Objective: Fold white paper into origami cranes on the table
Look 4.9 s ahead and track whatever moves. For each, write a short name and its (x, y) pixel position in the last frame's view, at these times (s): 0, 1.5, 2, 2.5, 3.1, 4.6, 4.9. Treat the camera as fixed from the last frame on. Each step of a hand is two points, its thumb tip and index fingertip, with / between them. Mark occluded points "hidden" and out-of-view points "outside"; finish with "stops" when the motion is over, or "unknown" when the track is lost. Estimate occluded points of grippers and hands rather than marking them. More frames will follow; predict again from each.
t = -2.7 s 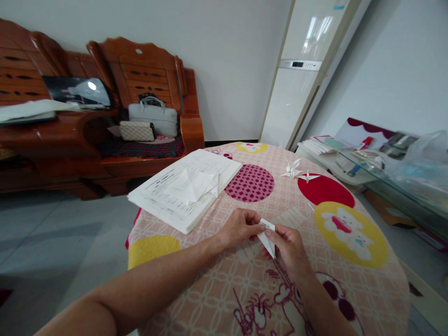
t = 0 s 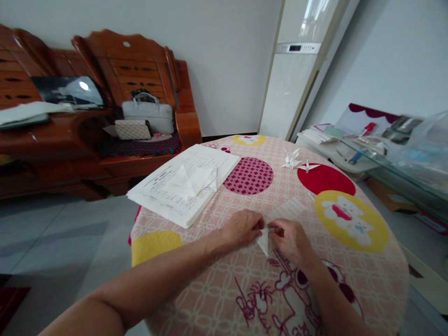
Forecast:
small folded white printed paper: (264, 239) (263, 232) (264, 229) (263, 231) (264, 230) (268, 227) (269, 224)
left hand: (259, 233)/(261, 229) (266, 229)/(261, 224) (263, 217)/(263, 225) (266, 224)/(261, 226) (267, 221)/(261, 226) (267, 221)/(260, 224) (264, 224)/(262, 224)
right hand: (273, 233)/(267, 232) (265, 226)/(266, 235) (264, 227)/(261, 233) (264, 228)/(259, 233) (262, 227)/(260, 235) (267, 219)/(264, 227) (269, 218)/(265, 227)

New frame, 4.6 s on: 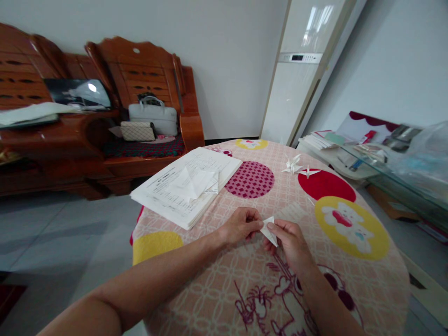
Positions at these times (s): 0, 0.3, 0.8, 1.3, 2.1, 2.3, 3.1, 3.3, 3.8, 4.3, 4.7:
small folded white printed paper: (269, 231) (270, 228) (268, 227) (264, 221) (266, 223) (267, 222) (265, 223) (266, 223) (264, 226) (265, 230) (263, 234)
left hand: (268, 224)/(260, 228) (265, 227)/(263, 227) (266, 232)/(267, 220) (264, 221)/(262, 216) (263, 222)/(263, 215) (263, 222)/(263, 215) (263, 219)/(262, 223) (261, 230)/(265, 223) (259, 235)/(266, 218) (262, 226)/(263, 219) (252, 227)/(259, 221)
right hand: (268, 223)/(264, 231) (270, 222)/(266, 231) (270, 221)/(266, 231) (266, 226)/(264, 226) (271, 222)/(264, 217) (273, 221)/(264, 218) (269, 225)/(263, 220) (271, 225)/(265, 219) (267, 229)/(263, 222) (267, 230)/(261, 231) (268, 231)/(268, 231)

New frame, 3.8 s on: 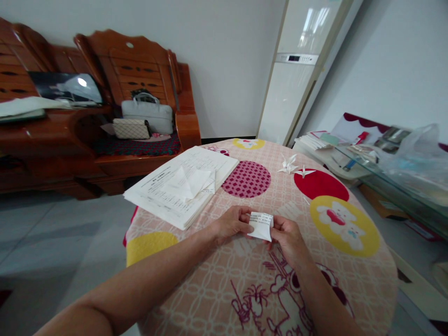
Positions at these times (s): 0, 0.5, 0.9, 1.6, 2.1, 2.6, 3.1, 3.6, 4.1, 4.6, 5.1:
small folded white printed paper: (260, 226) (262, 230) (259, 233) (261, 230) (262, 229) (257, 229) (251, 232) (251, 230) (251, 228) stops
left hand: (256, 235)/(262, 218) (258, 225)/(259, 219) (249, 227)/(256, 221) (264, 239)/(260, 226) (257, 233)/(263, 219) (256, 223)/(256, 223) (257, 214)/(254, 226) (250, 218)/(256, 221) (249, 218)/(254, 222) (248, 219)/(256, 222) (253, 212)/(256, 222)
right hand: (264, 228)/(259, 222) (263, 229)/(257, 230) (264, 230)/(264, 230) (266, 232)/(264, 227) (267, 235)/(268, 238) (255, 240)/(260, 245) (248, 241)/(253, 241) (252, 236)/(254, 241) (252, 234)/(253, 241) (253, 233)/(255, 241) (257, 237)/(255, 239)

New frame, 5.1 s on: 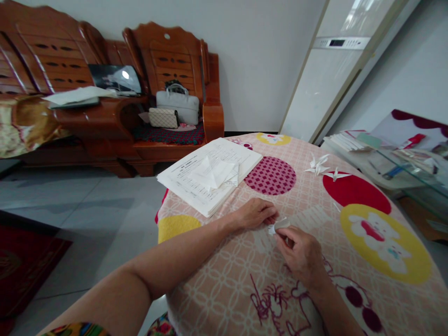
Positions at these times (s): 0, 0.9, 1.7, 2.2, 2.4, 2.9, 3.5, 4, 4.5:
left hand: (277, 210)/(278, 221) (270, 218)/(279, 212) (272, 216)/(278, 213) (273, 214)/(280, 214) (273, 215)/(278, 219) (271, 222)/(279, 226) (273, 228)/(275, 227) (276, 230)/(284, 226) (275, 230)/(281, 229)
right hand: (279, 236)/(276, 238) (283, 236)/(284, 228) (284, 234)/(276, 224) (288, 236)/(282, 217) (287, 237)/(281, 216) (288, 237)/(279, 222) (286, 238)/(280, 238) (286, 241)/(280, 235) (292, 245)/(287, 245)

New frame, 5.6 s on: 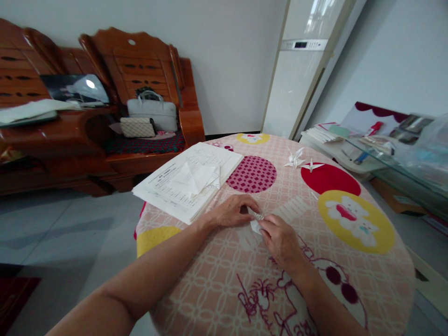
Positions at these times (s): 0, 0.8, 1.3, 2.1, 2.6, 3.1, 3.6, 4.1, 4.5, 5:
left hand: (256, 219)/(261, 215) (251, 215)/(259, 212) (249, 213)/(258, 211) (247, 204)/(250, 205) (242, 208)/(249, 211) (242, 211)/(246, 215) (246, 209)/(252, 209) (241, 208)/(249, 211) (247, 212)/(253, 206) (242, 212)/(253, 206)

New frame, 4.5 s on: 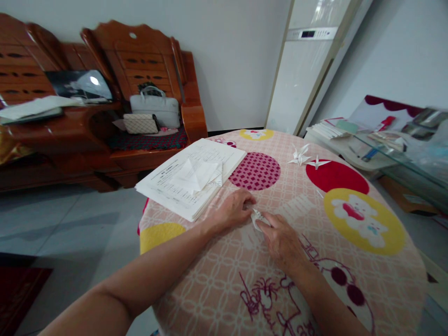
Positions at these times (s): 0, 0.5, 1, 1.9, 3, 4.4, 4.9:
left hand: (250, 210)/(256, 204) (245, 209)/(256, 204) (250, 212)/(255, 203) (252, 211)/(253, 197) (251, 208)/(253, 192) (249, 212)/(259, 216) (246, 206)/(251, 209)
right hand: (264, 230)/(253, 223) (264, 230)/(254, 225) (267, 229)/(254, 219) (258, 221)/(251, 207) (261, 221)/(258, 204) (268, 234)/(256, 225) (266, 234)/(255, 227)

